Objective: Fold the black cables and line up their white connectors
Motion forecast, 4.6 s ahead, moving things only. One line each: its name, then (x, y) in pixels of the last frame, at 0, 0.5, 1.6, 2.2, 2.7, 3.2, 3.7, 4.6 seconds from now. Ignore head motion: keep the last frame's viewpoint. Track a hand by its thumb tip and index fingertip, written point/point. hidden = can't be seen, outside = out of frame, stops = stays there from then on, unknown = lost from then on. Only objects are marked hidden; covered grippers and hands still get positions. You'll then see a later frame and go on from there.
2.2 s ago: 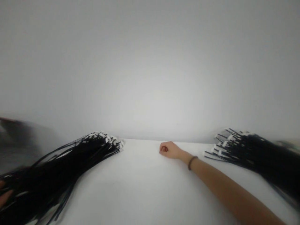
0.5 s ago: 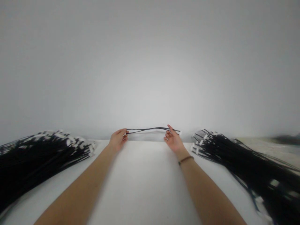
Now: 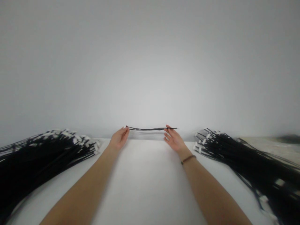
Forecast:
black cable with white connectors: (150, 129) (149, 138) (150, 139) (151, 133) (147, 156) (145, 149) (147, 148) (152, 153)
left hand: (126, 129)/(125, 127) (131, 130)/(132, 129) (149, 134)/(143, 122) (155, 132)/(155, 129) (152, 130)/(154, 133) (143, 133)/(139, 135) (141, 134)/(141, 137) (150, 137)/(152, 137)
right hand: (169, 130)/(168, 126) (167, 130)/(165, 130) (159, 134)/(157, 134) (152, 140)/(149, 136) (152, 140)/(151, 141) (155, 135)/(156, 135) (157, 132)/(156, 133) (154, 138)/(153, 139)

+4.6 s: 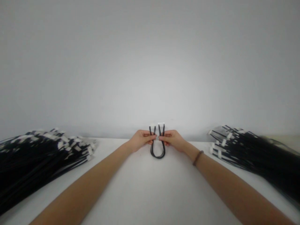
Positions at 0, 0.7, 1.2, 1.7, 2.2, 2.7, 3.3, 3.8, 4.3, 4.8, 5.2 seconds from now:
black cable with white connectors: (158, 157) (158, 158) (158, 158) (158, 158) (160, 159) (164, 177) (163, 181) (163, 184) (161, 186) (159, 186) (156, 186)
left hand: (156, 137)/(157, 137) (156, 137)/(157, 137) (156, 137)/(157, 137) (156, 137)/(157, 136) (149, 138)/(155, 135) (159, 133)/(158, 135) (161, 134)/(162, 140) (162, 137)/(161, 141) (162, 137)/(162, 142) (160, 137)/(161, 139) (157, 134)/(160, 135)
right hand: (160, 138)/(159, 139) (160, 139)/(159, 140) (160, 139)/(159, 140) (160, 139)/(159, 140) (160, 138)/(160, 139) (160, 146)/(158, 142) (163, 133)/(161, 136) (163, 134)/(163, 139) (162, 136)/(162, 139) stops

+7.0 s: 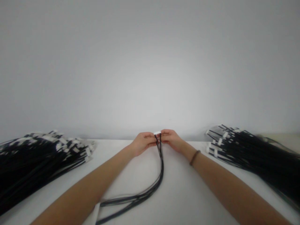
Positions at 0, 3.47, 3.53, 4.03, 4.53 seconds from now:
black cable with white connectors: (154, 188) (134, 139) (134, 140) (132, 138) (129, 136)
left hand: (157, 139)/(157, 139) (113, 113)/(109, 111) (112, 112)/(109, 111) (111, 112)/(107, 109) unknown
right hand: (160, 140)/(159, 137) (152, 157)/(151, 158) (151, 156)/(150, 158) (151, 164)/(148, 165) (150, 155)/(143, 149)

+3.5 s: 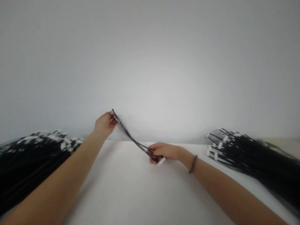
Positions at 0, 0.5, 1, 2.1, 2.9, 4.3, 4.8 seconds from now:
black cable with white connectors: (135, 141) (134, 139) (132, 137) (138, 135) (145, 159) (152, 159) (152, 159)
right hand: (152, 157)/(151, 159) (152, 165)/(150, 166) (152, 156)/(144, 150) (163, 132)/(161, 134) (158, 136)/(158, 139) (158, 142)/(159, 141) (159, 142)/(159, 141)

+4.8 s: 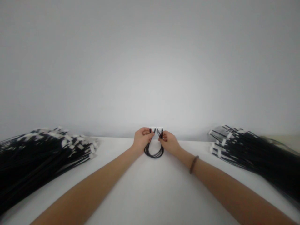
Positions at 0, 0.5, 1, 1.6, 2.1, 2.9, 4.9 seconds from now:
left hand: (156, 134)/(153, 131) (155, 135)/(152, 133) (155, 136)/(152, 133) (155, 136)/(152, 134) (155, 137)/(153, 134) (157, 136)/(154, 133) (177, 197)/(179, 185)
right hand: (160, 139)/(161, 138) (161, 140)/(161, 138) (162, 140)/(160, 139) (162, 140)/(160, 139) (162, 140)/(160, 139) (160, 141)/(159, 139) (159, 144)/(157, 144)

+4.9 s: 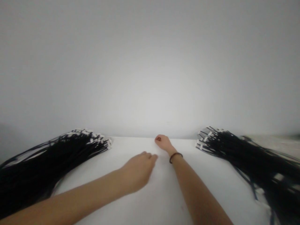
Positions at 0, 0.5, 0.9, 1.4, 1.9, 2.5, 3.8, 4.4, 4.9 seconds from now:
black cable with white connectors: hidden hidden hidden (229, 140) (177, 136) (146, 135) (159, 110) (151, 114) (148, 124)
left hand: (162, 166)/(165, 162) (207, 147)/(198, 143) (202, 145)/(199, 142) (203, 133)/(201, 130) (153, 124)/(152, 124) (137, 129)/(136, 129) (136, 102)/(141, 103) (134, 103)/(134, 107) (136, 114)/(135, 115)
right hand: (156, 141)/(155, 141) (163, 134)/(161, 135) (162, 135)/(162, 135) (163, 135)/(162, 135) (162, 133)/(160, 133) (162, 135)/(161, 136) (158, 135)/(163, 134) (155, 138)/(157, 139) (158, 133)/(157, 132)

